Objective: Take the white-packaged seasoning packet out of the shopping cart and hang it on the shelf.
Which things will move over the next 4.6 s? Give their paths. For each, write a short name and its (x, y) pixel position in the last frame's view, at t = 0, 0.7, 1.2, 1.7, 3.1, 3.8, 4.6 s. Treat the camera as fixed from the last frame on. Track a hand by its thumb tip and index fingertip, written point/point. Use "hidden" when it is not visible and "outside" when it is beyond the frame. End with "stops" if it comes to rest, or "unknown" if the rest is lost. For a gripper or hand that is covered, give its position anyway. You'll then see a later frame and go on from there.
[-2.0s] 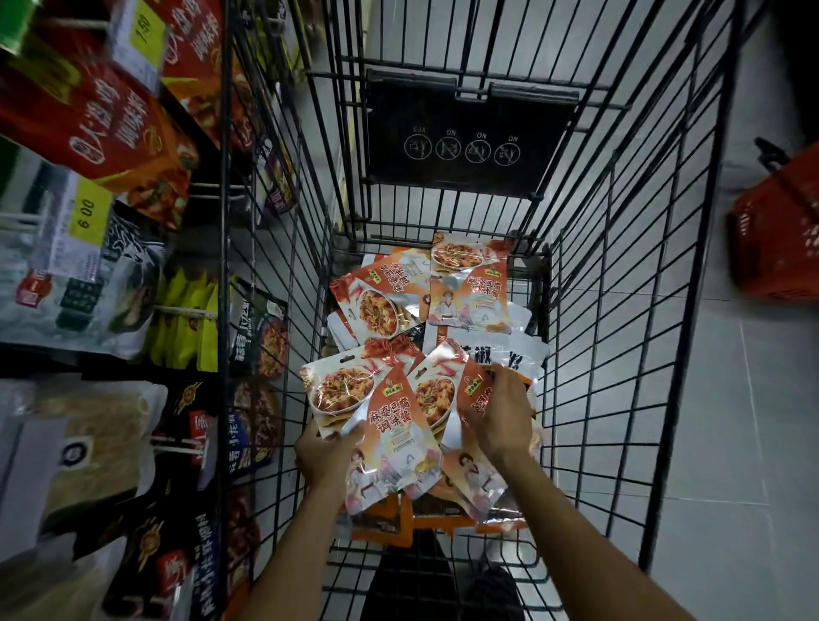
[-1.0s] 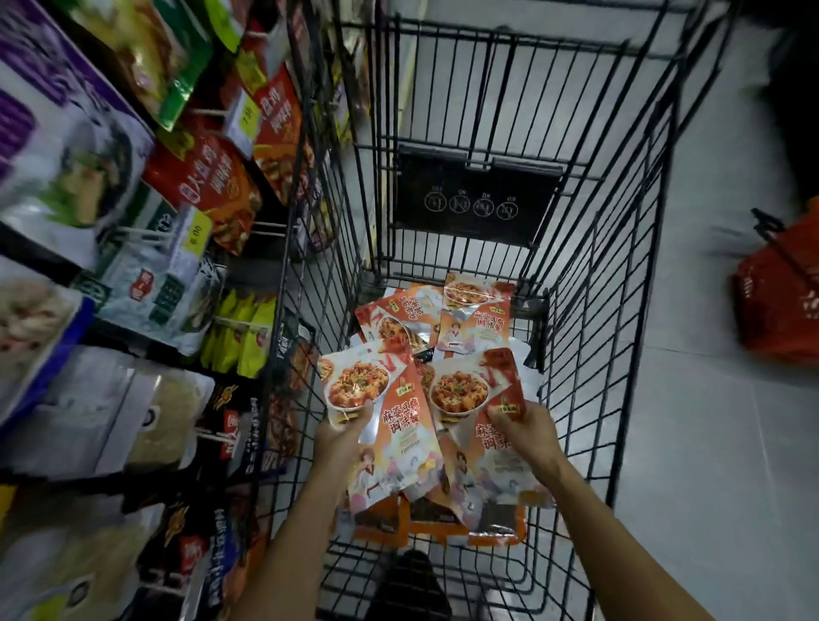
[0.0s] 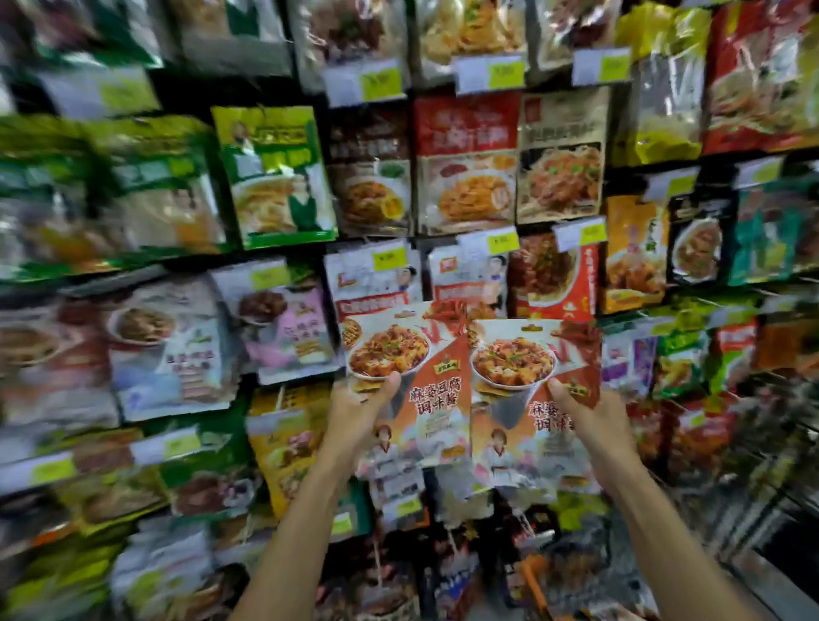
white and orange mapo tofu seasoning packets: (406, 388) outside outside outside (19, 389) (49, 385) (41, 369)
white and orange mapo tofu seasoning packets: (534, 403) (155, 416) (25, 392) (66, 381) hidden hidden hidden
left hand: (403, 377)/(396, 397) outside outside outside outside outside outside
right hand: (551, 382)/(549, 395) (167, 386)/(175, 404) (42, 364)/(47, 367) (61, 356)/(82, 351) (45, 361)/(42, 369) (73, 351)/(71, 365) (67, 348)/(98, 339)

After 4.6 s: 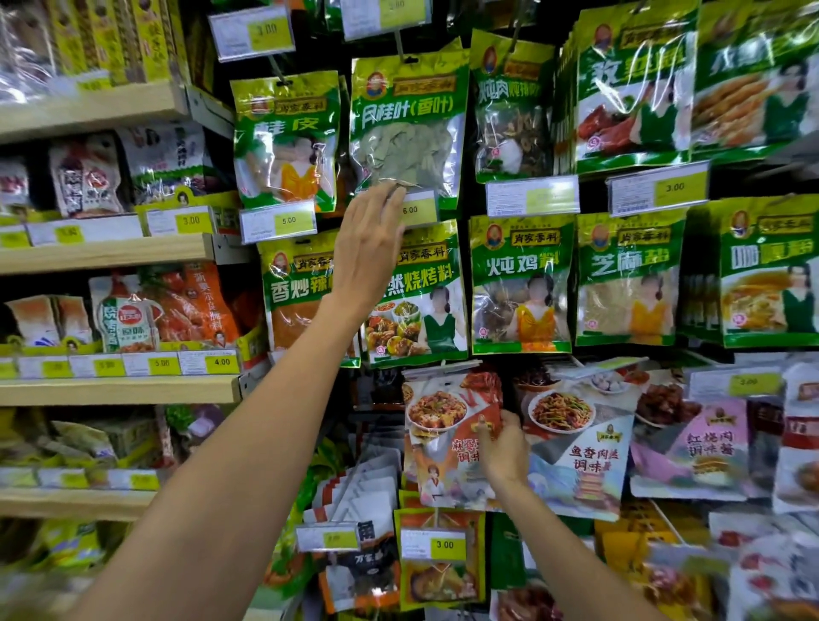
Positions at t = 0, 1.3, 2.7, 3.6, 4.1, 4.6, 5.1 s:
left hand: (398, 223)/(395, 189) outside outside outside outside outside outside

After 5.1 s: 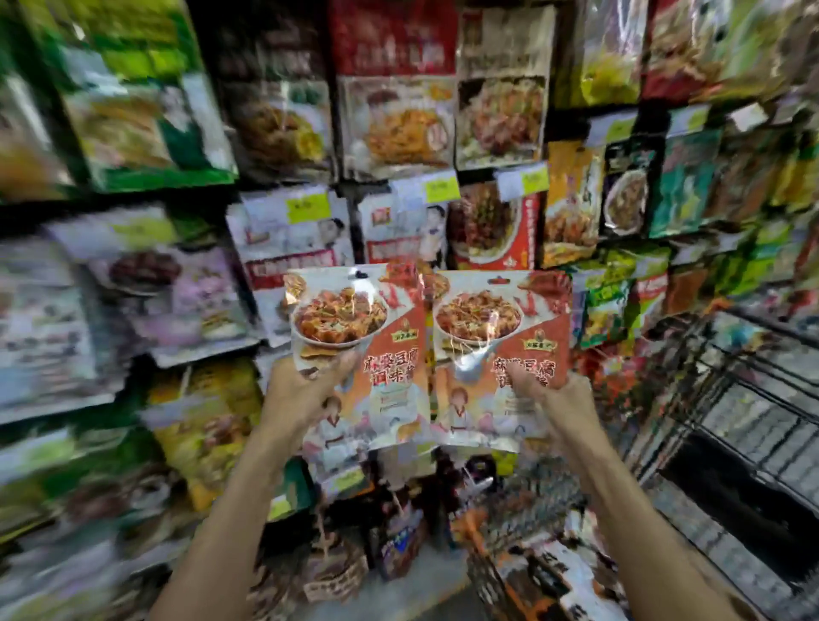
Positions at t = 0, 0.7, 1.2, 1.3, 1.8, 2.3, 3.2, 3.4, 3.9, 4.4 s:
white and orange mapo tofu seasoning packets: (360, 360) outside outside outside outside outside outside outside outside outside
white and orange mapo tofu seasoning packets: (499, 359) outside outside outside outside outside hidden hidden hidden hidden
left hand: (358, 353)/(347, 366) outside outside outside outside outside outside outside outside outside
right hand: (508, 367)/(511, 375) outside outside outside outside outside outside outside outside outside

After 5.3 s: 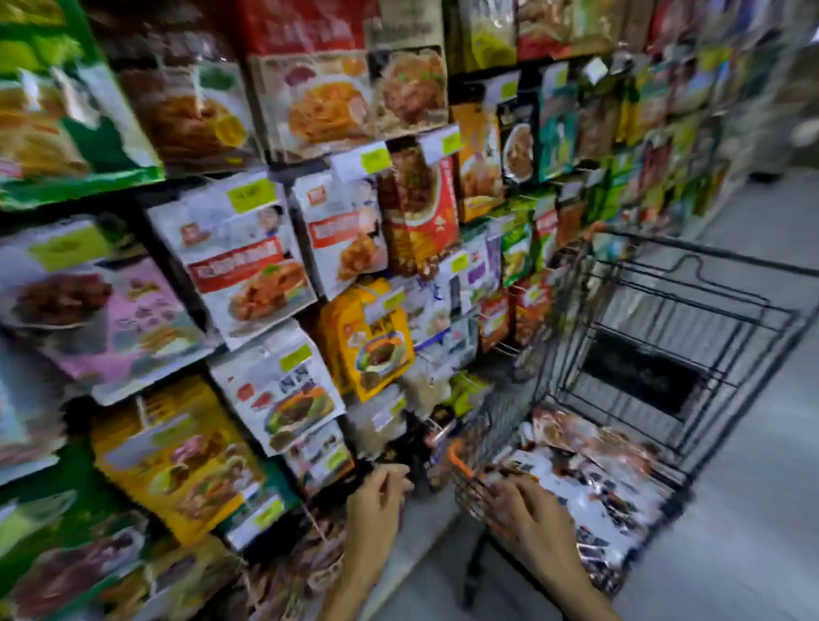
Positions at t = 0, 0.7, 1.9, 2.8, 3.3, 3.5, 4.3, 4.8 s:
white and orange mapo tofu seasoning packets: (563, 433) (563, 433) (563, 433) (567, 446) (564, 414) (556, 399) (564, 457) (561, 461)
white and orange mapo tofu seasoning packets: (617, 452) (617, 452) (620, 446) (636, 456) (628, 464) (629, 460) (627, 474) (620, 480)
left hand: (395, 476)/(410, 483) (543, 424)/(541, 433) (560, 428)/(554, 410) (550, 440)/(549, 432) (557, 403)/(561, 398) (565, 398)/(571, 393) (557, 442)/(553, 429) (558, 463)/(547, 458)
right hand: (503, 488)/(490, 495) (615, 458)/(603, 458) (622, 470)/(631, 472) (643, 475)/(658, 477) (634, 485)/(647, 489) (637, 484)/(646, 485) (634, 496)/(644, 499) (627, 499)/(630, 499)

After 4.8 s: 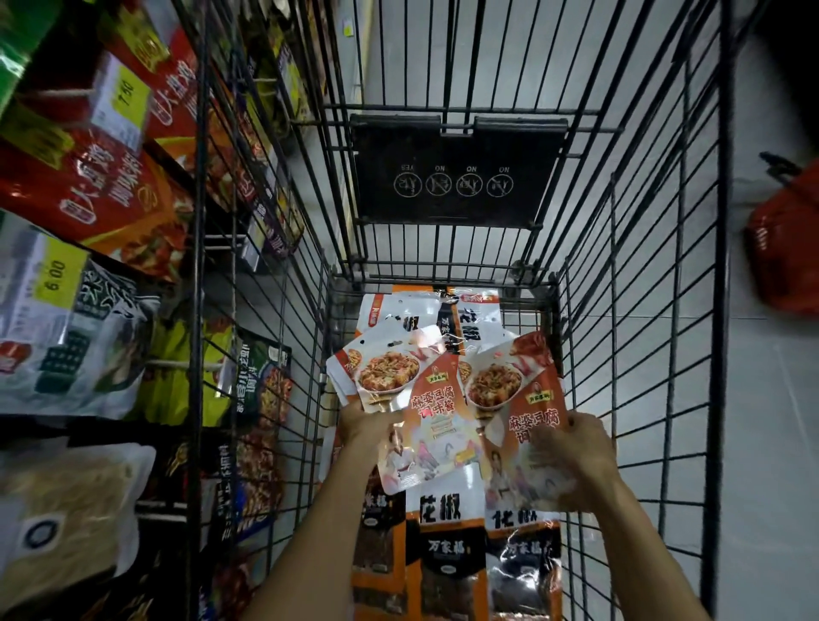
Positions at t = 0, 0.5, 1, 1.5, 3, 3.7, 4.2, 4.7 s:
white and orange mapo tofu seasoning packets: (409, 407) (391, 402) hidden hidden hidden hidden hidden hidden
white and orange mapo tofu seasoning packets: (518, 420) (535, 410) hidden hidden hidden hidden hidden hidden
left hand: (409, 417)/(388, 412) (389, 410)/(379, 419) unknown
right hand: (532, 428)/(537, 430) (542, 414)/(549, 418) unknown

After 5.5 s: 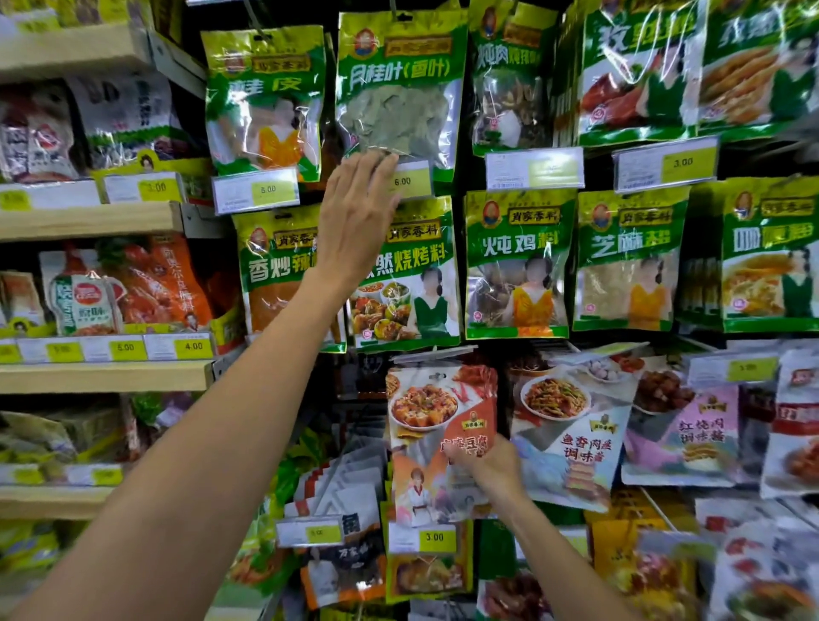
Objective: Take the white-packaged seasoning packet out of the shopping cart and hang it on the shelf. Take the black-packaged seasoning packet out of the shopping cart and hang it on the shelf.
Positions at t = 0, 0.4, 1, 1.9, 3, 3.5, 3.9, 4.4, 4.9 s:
left hand: (396, 192)/(383, 154) (397, 191)/(385, 153) (417, 234)/(412, 209) outside outside outside outside outside outside
right hand: (443, 447)/(459, 446) (449, 431)/(478, 434) (519, 440)/(525, 421) outside outside outside outside outside outside

